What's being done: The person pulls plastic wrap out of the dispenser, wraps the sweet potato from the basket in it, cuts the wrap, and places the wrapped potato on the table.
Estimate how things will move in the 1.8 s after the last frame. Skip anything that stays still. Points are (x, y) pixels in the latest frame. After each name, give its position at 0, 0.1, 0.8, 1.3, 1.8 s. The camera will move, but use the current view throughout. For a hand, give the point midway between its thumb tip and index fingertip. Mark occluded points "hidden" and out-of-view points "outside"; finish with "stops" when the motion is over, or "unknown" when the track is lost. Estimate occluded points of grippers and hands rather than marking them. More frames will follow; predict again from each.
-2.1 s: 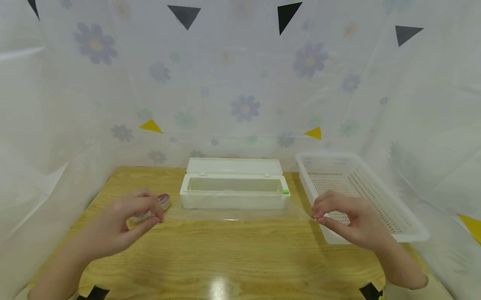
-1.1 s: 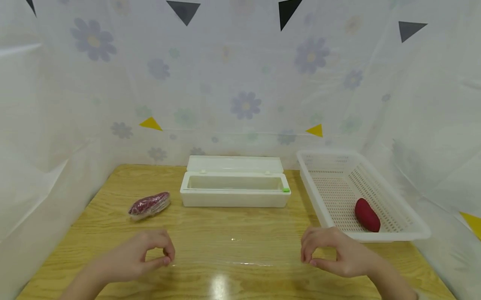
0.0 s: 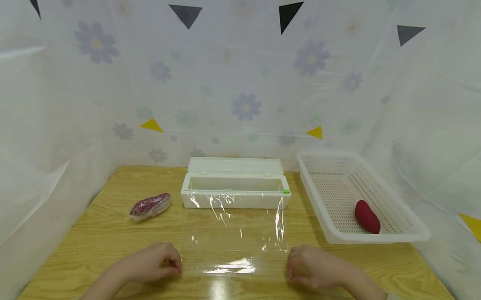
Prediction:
right hand: (293, 281) (293, 282) (299, 273) (315, 240) (332, 208)

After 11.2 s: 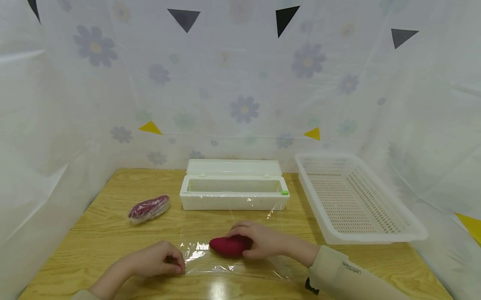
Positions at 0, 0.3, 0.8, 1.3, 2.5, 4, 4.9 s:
left hand: (184, 273) (184, 273) (185, 272) (184, 272) (183, 271) (185, 245) (185, 245)
right hand: (237, 245) (251, 244) (275, 260) (286, 282) (276, 275) (273, 239) (260, 236)

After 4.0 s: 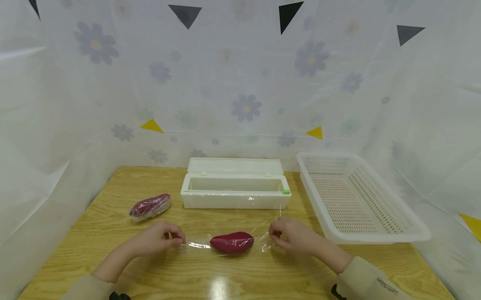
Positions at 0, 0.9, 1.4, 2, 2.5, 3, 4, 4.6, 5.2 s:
red sweet potato: (232, 242) (232, 242) (232, 244) (231, 243) (231, 243) (231, 243) (232, 238) (233, 232) (235, 226)
clear plastic wrap sheet: (232, 228) (232, 229) (230, 229) (229, 229) (230, 228) (231, 227) (233, 223) (234, 220) (235, 217)
left hand: (185, 243) (186, 243) (186, 242) (192, 231) (222, 240) (229, 246) (230, 234) (233, 234) (234, 227)
right hand: (274, 238) (261, 235) (238, 242) (238, 238) (237, 237) (237, 236) (239, 238) (239, 232) (239, 228)

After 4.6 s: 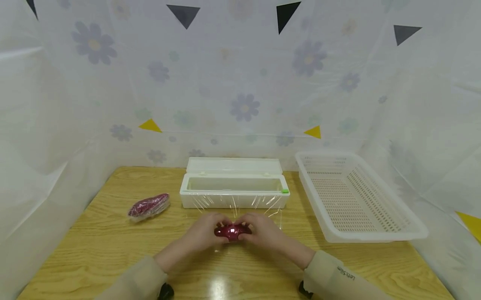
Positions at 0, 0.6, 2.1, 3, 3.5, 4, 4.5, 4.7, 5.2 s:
red sweet potato: (232, 232) (234, 226) (232, 217) stops
left hand: (232, 234) (233, 226) (232, 215) stops
right hand: (238, 231) (238, 228) (238, 215) (251, 206) (275, 197) (287, 189) (281, 185) stops

